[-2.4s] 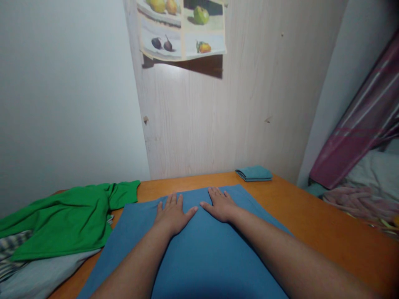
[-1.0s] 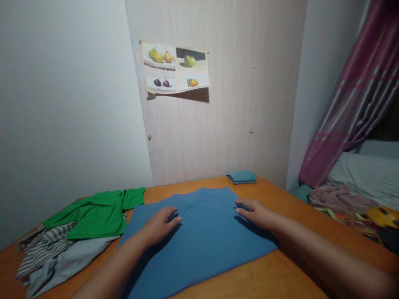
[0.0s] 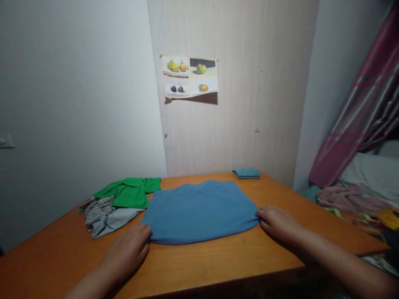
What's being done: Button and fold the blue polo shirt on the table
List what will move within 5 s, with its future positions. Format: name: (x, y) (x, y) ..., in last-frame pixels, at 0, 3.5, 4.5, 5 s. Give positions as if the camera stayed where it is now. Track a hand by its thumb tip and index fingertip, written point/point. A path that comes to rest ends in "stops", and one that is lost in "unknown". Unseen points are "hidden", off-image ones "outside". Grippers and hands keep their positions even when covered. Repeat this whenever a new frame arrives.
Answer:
blue polo shirt: (199, 211) (207, 223) (205, 225) (203, 226)
right hand: (263, 221)/(260, 223) (237, 185)/(237, 184) stops

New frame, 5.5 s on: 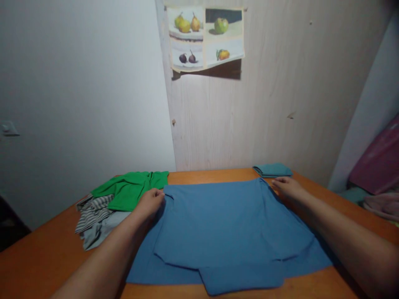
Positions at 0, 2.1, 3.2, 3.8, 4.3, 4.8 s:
blue polo shirt: (219, 228) (217, 225) (214, 236) (215, 234) (207, 239) (207, 239)
left hand: (164, 195)/(162, 199) (161, 215)/(158, 219) (160, 224)/(159, 225) stops
right hand: (270, 182)/(271, 184) (306, 217)/(308, 220) (235, 202)/(232, 196) (218, 196)/(219, 190) (192, 197)/(192, 191) (182, 195)/(182, 191)

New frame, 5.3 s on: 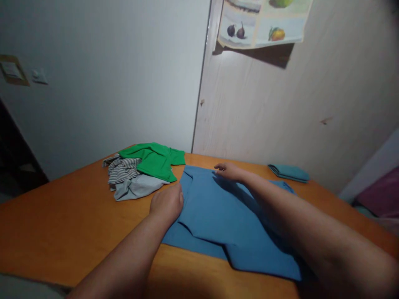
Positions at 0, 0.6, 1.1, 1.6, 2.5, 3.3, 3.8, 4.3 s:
blue polo shirt: (228, 216) (229, 212) (229, 211) (237, 211) (251, 218) (258, 216) (257, 216) (261, 211)
right hand: (218, 174)/(215, 170) (279, 185)/(275, 185) (299, 194)/(301, 194) (297, 196)/(298, 195) unknown

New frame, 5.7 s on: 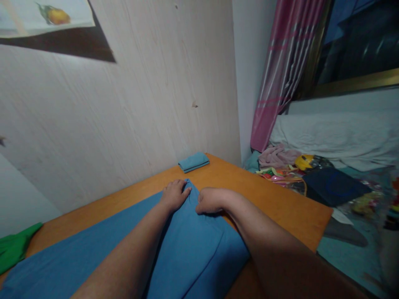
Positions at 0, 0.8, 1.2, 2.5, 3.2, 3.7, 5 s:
blue polo shirt: (175, 249) (159, 260) (135, 277) (135, 277) (135, 277) (135, 277) outside
left hand: (190, 189)/(188, 184) (178, 184)/(178, 183) (135, 211)/(135, 213) outside/(75, 272) outside/(123, 290) outside/(123, 291) outside
right hand: (198, 211)/(200, 209) (187, 210)/(187, 197) (188, 209)/(189, 197) (189, 208)/(190, 195) (152, 270)/(150, 242) (127, 296)/(127, 273) (130, 255)/(133, 238)

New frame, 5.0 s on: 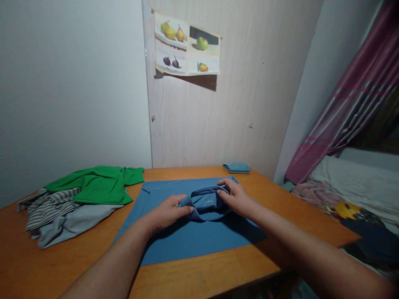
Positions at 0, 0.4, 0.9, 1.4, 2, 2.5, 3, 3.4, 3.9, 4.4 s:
left hand: (195, 211)/(198, 210) (193, 200)/(200, 199) (192, 202)/(199, 209) (192, 201)/(195, 201) (188, 194)/(190, 202) (192, 228)/(187, 204) (201, 232)/(197, 208) (202, 231)/(204, 211) (192, 221)/(195, 213) (183, 208)/(178, 199)
right hand: (219, 192)/(217, 187) (221, 221)/(216, 217) (211, 219)/(209, 219) (223, 202)/(221, 192) (237, 189)/(234, 198) (231, 215)/(230, 204) (215, 227)/(210, 209) (212, 228)/(208, 209) (200, 235)/(199, 213) (199, 243)/(197, 216)

